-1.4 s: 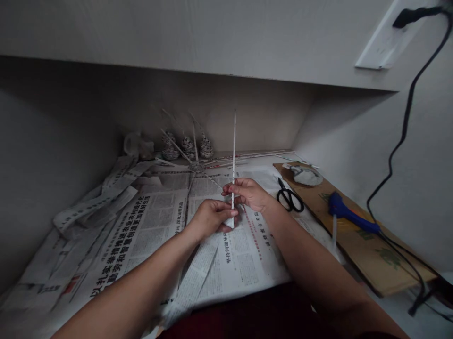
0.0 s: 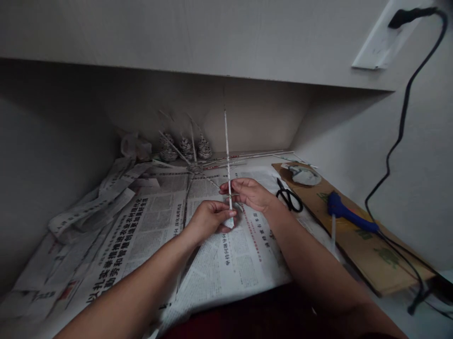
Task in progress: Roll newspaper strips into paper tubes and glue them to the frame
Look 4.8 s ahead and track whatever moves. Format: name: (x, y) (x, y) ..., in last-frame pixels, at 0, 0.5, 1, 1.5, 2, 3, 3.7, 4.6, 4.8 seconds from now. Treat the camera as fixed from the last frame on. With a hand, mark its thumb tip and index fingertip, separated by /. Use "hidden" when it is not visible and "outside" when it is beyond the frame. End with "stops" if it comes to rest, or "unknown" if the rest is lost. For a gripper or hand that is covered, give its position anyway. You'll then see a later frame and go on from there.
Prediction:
rolled newspaper tube: (229, 169) (233, 169) (230, 168) (233, 166) (230, 167) (234, 168) stops
left hand: (239, 213)/(237, 216) (241, 215)/(240, 218) (240, 214)/(239, 218) (240, 216)/(240, 218) (240, 215)/(240, 218) (241, 216)/(241, 220) (242, 221)/(242, 223) stops

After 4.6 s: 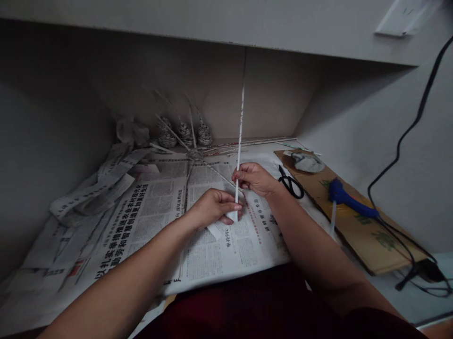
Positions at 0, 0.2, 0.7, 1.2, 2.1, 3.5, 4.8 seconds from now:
rolled newspaper tube: (239, 154) (238, 155) (242, 151) (242, 148) (277, 134) (339, 220) (252, 235)
left hand: (243, 207)/(245, 208) (242, 208)/(243, 208) (237, 206)/(238, 205) (236, 205)/(237, 203) (206, 183)/(210, 181) (231, 184)/(229, 179) (213, 171)/(216, 172)
right hand: (234, 174)/(234, 178) (232, 170)/(235, 176) (232, 170)/(235, 174) (233, 170)/(231, 173) (228, 166)/(230, 169) (236, 177)/(238, 177) (247, 223)/(240, 237)

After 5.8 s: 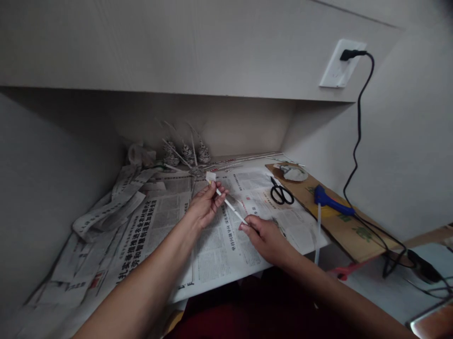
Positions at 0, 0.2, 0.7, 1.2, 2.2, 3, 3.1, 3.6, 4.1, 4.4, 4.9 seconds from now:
left hand: (215, 184)/(219, 185) (216, 183)/(220, 185) (215, 183)/(219, 186) (214, 182)/(218, 185) (207, 180)/(213, 185) (206, 179)/(212, 184) (206, 180)/(212, 184) (208, 179)/(213, 185) (208, 180)/(214, 185) (210, 179)/(217, 186) (213, 182)/(219, 186)
right hand: (242, 226)/(246, 233) (244, 222)/(241, 238) (241, 224)/(243, 231) (243, 217)/(237, 232) (241, 220)/(239, 233) (239, 210)/(234, 227) (234, 215)/(234, 226) (230, 213)/(232, 222) (231, 205)/(228, 218) (232, 207)/(228, 222) (228, 209)/(230, 218)

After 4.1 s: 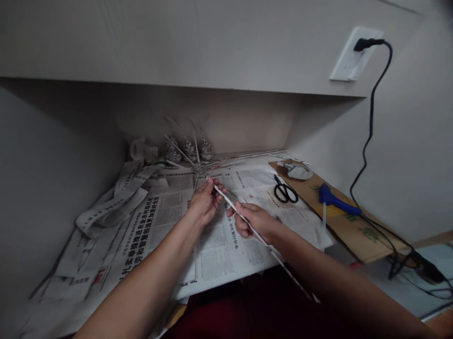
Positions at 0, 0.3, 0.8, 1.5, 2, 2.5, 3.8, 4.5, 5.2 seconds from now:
left hand: (211, 177)/(218, 182) (213, 176)/(220, 183) (217, 179)/(223, 183) (221, 179)/(225, 183) (221, 180)/(226, 183) (219, 180)/(225, 184) (215, 179)/(220, 178) (215, 179)/(221, 179) (219, 180)/(224, 181)
right hand: (235, 202)/(231, 215) (235, 204)/(232, 220) (232, 207)/(233, 216) (234, 203)/(234, 215) (236, 202)/(233, 215) (232, 212)/(238, 220) (247, 221)/(250, 233) (240, 216)/(243, 225) (232, 205)/(232, 214)

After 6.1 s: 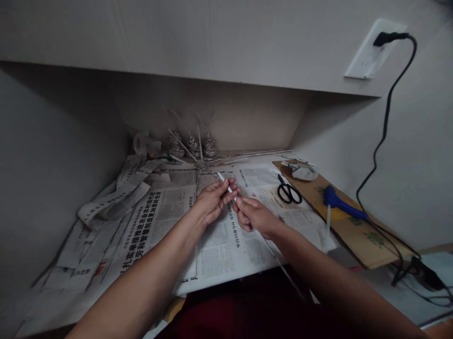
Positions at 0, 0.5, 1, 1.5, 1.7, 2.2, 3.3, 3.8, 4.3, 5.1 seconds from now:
rolled newspaper tube: (259, 233) (260, 232) (260, 231) (260, 233) (262, 232) (259, 235) (251, 226) (255, 231) (259, 239) (264, 240)
blue hot glue gun: (338, 202) (338, 202) (338, 202) (338, 202) (338, 202) (338, 202) (338, 202) (338, 200) (324, 200) (279, 199)
left hand: (229, 181)/(233, 181) (229, 182)/(234, 181) (229, 183)/(234, 181) (231, 185)/(235, 183) (232, 186)/(236, 183) (232, 188)/(237, 185) (229, 189)/(228, 187) (229, 189)/(231, 187) (234, 190)/(234, 188) (241, 191)/(237, 188)
right hand: (237, 197)/(238, 210) (238, 197)/(238, 211) (236, 200)/(240, 210) (238, 199)/(239, 212) (240, 200)/(243, 211) (240, 199)/(237, 211) (266, 178)/(267, 181) (347, 211)/(343, 203) unknown

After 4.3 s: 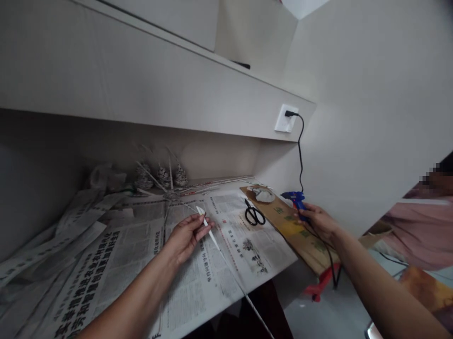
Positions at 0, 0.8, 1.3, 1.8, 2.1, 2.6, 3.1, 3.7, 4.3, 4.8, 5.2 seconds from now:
blue hot glue gun: (277, 217) (236, 223) (228, 225) (230, 226) (228, 228) (232, 227) (258, 215) (301, 220) (287, 215) (283, 218) (283, 218)
left hand: (203, 218)/(203, 216) (209, 219)/(206, 216) (209, 219)/(207, 215) (208, 218)/(207, 215) (209, 218)/(207, 215) (209, 219)/(207, 215) (208, 221)/(206, 217) (210, 221)/(207, 217) stops

